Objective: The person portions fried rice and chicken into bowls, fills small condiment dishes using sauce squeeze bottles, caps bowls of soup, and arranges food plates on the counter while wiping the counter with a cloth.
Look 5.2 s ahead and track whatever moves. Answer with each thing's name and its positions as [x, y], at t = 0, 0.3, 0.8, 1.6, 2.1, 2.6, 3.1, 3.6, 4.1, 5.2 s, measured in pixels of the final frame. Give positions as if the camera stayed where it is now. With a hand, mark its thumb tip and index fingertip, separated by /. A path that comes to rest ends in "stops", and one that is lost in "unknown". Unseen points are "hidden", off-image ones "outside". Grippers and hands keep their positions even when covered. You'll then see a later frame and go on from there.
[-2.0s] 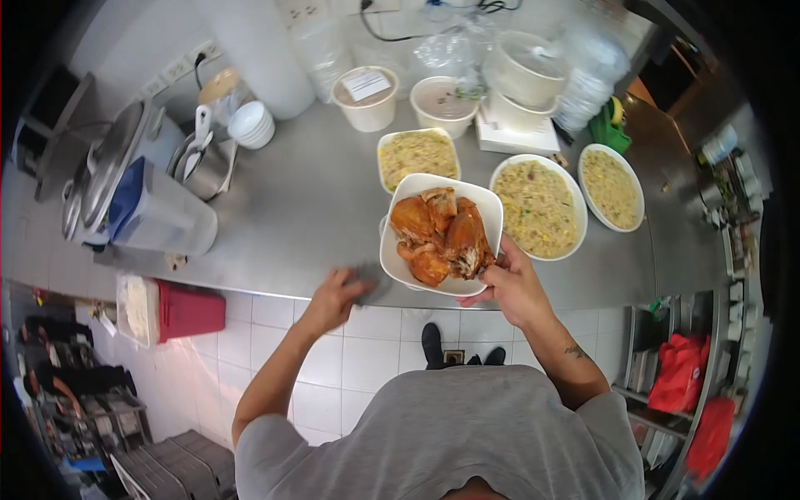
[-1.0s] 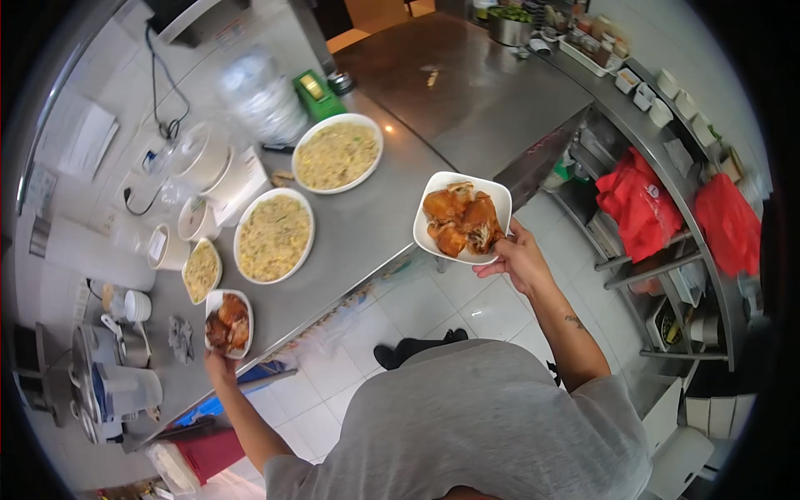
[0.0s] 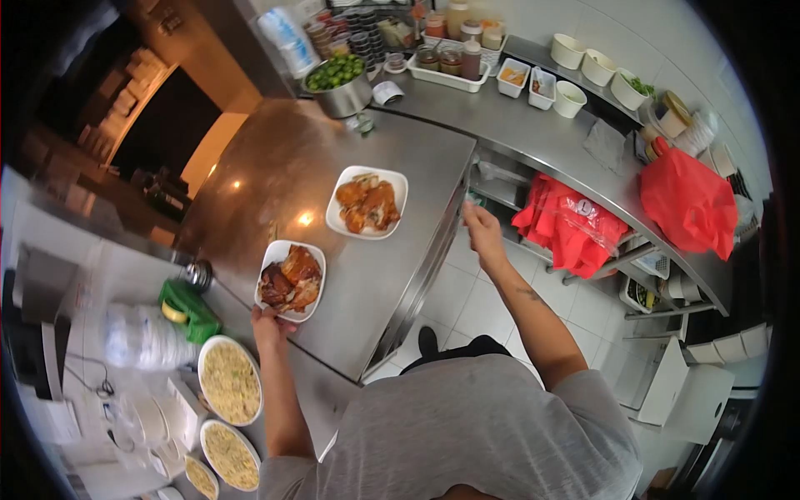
white square bowl of golden chicken: [366, 203] [366, 203] [366, 203] [401, 191] [435, 185] [394, 155] [394, 155] [394, 155] [392, 156] [369, 158]
white square bowl of dark roasted chicken: [290, 280] [298, 257] [291, 264] [291, 264] [291, 264] [291, 264] [301, 258] [363, 225] [319, 161] [310, 154]
gray wiping cloth: [605, 145] [605, 145] [602, 140] [446, 206] [465, 230] [446, 237] [367, 254] [408, 219] [442, 190] [320, 343]
left hand: [275, 307]/[272, 297] [308, 252]/[289, 238] [485, 213]/[489, 216] [413, 229]/[411, 234] [432, 228]/[426, 233] [382, 206]/[389, 219] [306, 294]/[300, 291] [334, 259]/[330, 244] [294, 177]/[294, 179] [256, 291]/[249, 275]
right hand: [465, 207]/[460, 207] [508, 193]/[481, 196] [586, 145]/[589, 131] [447, 171]/[426, 180] [447, 178]/[423, 182] [452, 206]/[436, 218] [370, 239]/[356, 239] [370, 214]/[354, 218] [441, 161]/[427, 153] [327, 369]/[313, 375]

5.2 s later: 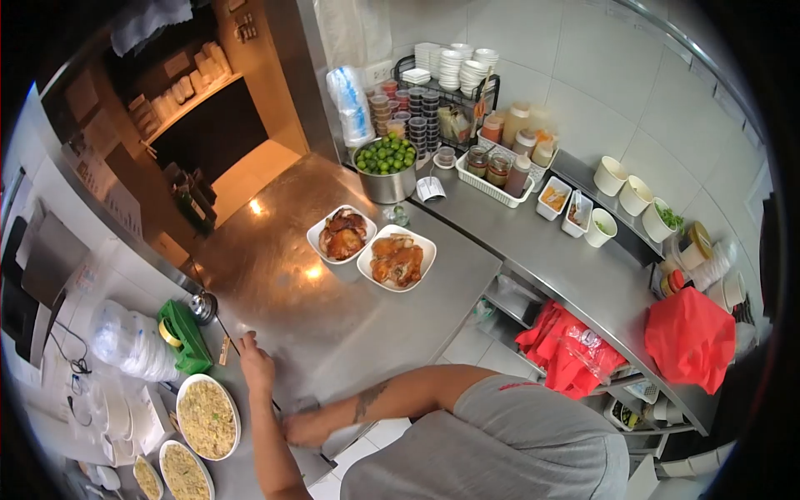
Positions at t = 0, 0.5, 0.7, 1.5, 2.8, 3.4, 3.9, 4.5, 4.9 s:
gray wiping cloth: [304, 415] [380, 398] [440, 351] [449, 330] [349, 423] [460, 282] [470, 248] [534, 248] [541, 245]
wooden clothespin: [225, 352] [225, 352] [225, 352] [225, 352] [225, 352] [227, 343] [223, 346] [229, 345] [287, 283]
left hand: [256, 352]/[253, 335] [354, 423]/[362, 428] [382, 443]/[386, 450] outside [252, 375]/[239, 365] [240, 364]/[230, 359] [238, 354]/[223, 347] [228, 347]/[219, 337] [277, 289]/[276, 287]
right hand: [304, 439]/[289, 440] [385, 415]/[364, 414] [434, 361]/[419, 353] [434, 344]/[427, 326] [334, 440]/[322, 426] [448, 300]/[441, 280] [458, 258]/[453, 240] [535, 228]/[535, 210] [542, 154]/[553, 146]

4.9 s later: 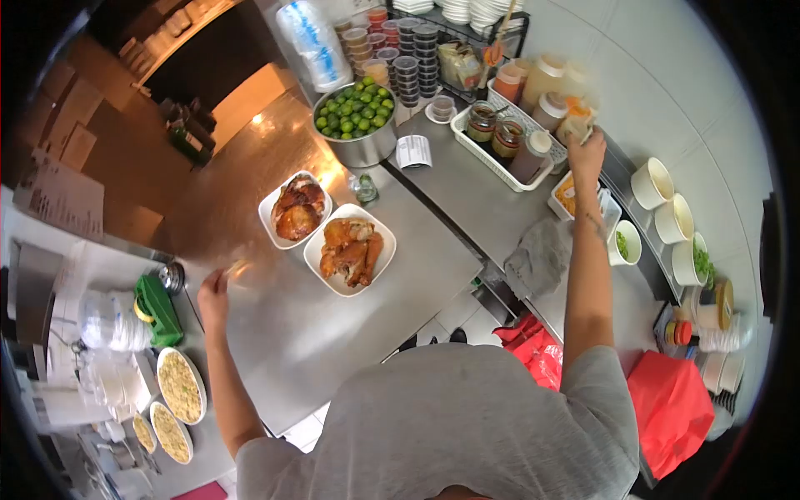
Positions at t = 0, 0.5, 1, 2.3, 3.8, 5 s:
wooden clothespin: [235, 269] [281, 246] hidden hidden hidden [289, 250]
small yellowish squeeze bottle of dark sauce: [576, 125] [576, 125] [594, 121] [256, 217] [290, 285] [574, 128]
left hand: [223, 278]/[223, 274] [265, 257]/[269, 242] [284, 260]/[286, 241] [248, 250]/[238, 234] [285, 314]/[273, 287] [551, 158]/[523, 130]
right hand: [571, 134]/[589, 128] [562, 129]/[581, 126] [611, 118]/[605, 101] [532, 257]/[536, 254] [535, 260]/[537, 253] [561, 136]/[585, 122]

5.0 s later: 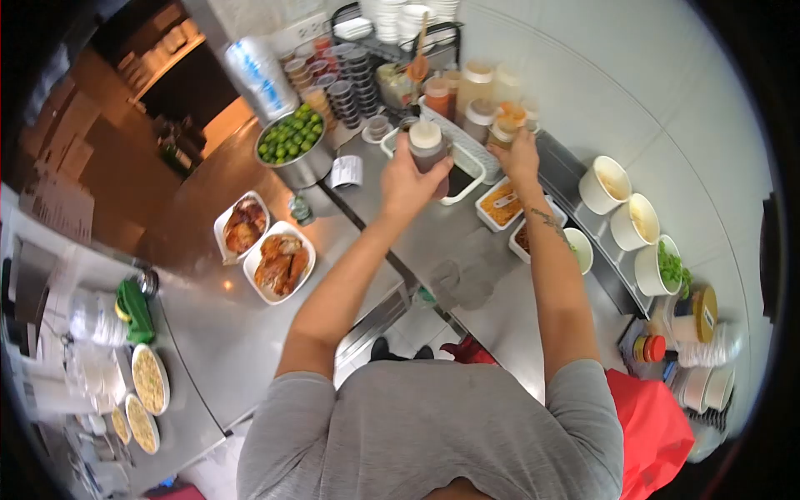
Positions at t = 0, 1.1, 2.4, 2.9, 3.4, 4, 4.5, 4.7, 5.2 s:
gray wiping cloth: [464, 280] [464, 280] [485, 266] [486, 268] [486, 268] [509, 306] stops
white-capped squeeze bottle of reddish-brown sauce: [429, 155] [194, 254] [449, 163] stops
left hand: [449, 165]/[419, 141] [199, 272]/[198, 246] [454, 167]/[440, 140] [412, 275]/[423, 269] [428, 246]/[439, 236] [440, 152]/[425, 162] [374, 51]/[372, 54] [375, 45]/[378, 38] [353, 15]/[351, 12]
right hand: [489, 143]/[517, 126] [455, 243]/[462, 239] [466, 270]/[469, 255] [467, 271]/[468, 255] [466, 273]/[469, 255] [491, 308]/[496, 293] [493, 299]/[499, 290] [493, 304]/[498, 291] [497, 304]/[499, 291]

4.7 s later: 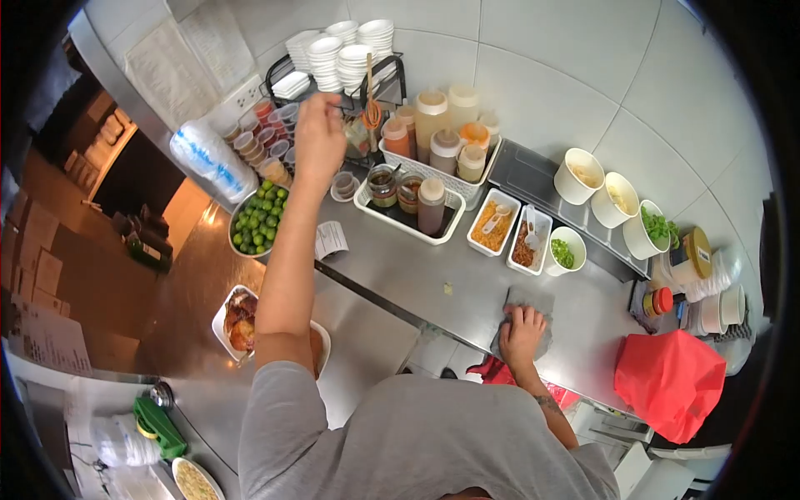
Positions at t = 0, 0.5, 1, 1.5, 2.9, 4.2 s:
white square bowl of golden chicken: [319, 346] [319, 346] [319, 346] [319, 346] [281, 357] [268, 382]
small white rectangular sauce dish: hidden hidden [296, 83] [332, 177] [315, 298] [315, 298]
small white rectangular sauce dish: hidden hidden [298, 87] [335, 181] [348, 314] [348, 314]
left hand: [330, 108]/[332, 99] [288, 71]/[285, 69] [298, 89]/[284, 89] [328, 202]/[305, 194] [329, 343]/[324, 322] [347, 169]/[271, 151]
right hand: [509, 324]/[511, 311] [512, 323]/[511, 311] [511, 323]/[511, 309] [511, 322]/[511, 310] [447, 85]/[442, 74] [294, 23]/[306, 20]

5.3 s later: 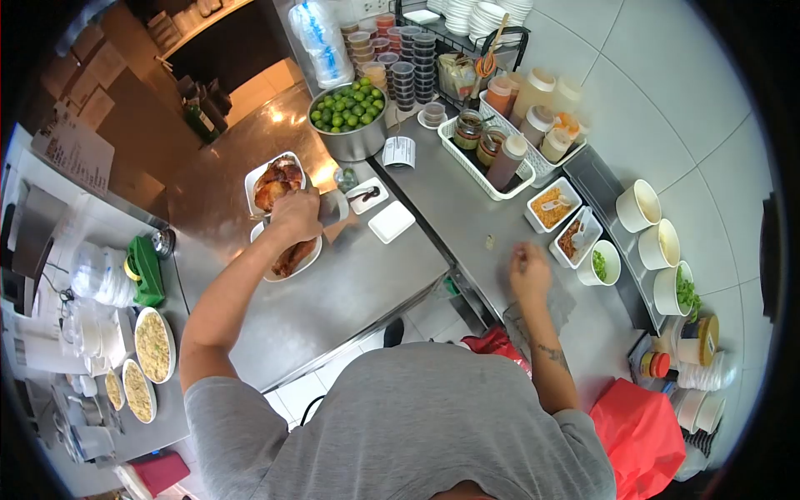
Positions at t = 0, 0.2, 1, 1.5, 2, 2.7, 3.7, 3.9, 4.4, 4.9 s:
large squeeze bottle of dark sauce: [325, 209] [324, 211] [324, 214] [329, 212] [344, 229] [342, 231] [487, 84] [551, 23] [549, 63] hidden
left hand: [311, 225]/[310, 205] [309, 229]/[308, 207] [315, 235]/[309, 213] [324, 240]/[313, 211] [332, 250]/[326, 224] [330, 250]/[328, 225] [503, 99]/[474, 44] [568, 43]/outside [555, 73]/[531, 45] [565, 68]/[539, 65]
right hand: [517, 256]/[519, 250] [540, 273]/[544, 272] [385, 241]/[401, 201] [477, 266]/[484, 249] [545, 285]/[551, 282] stops

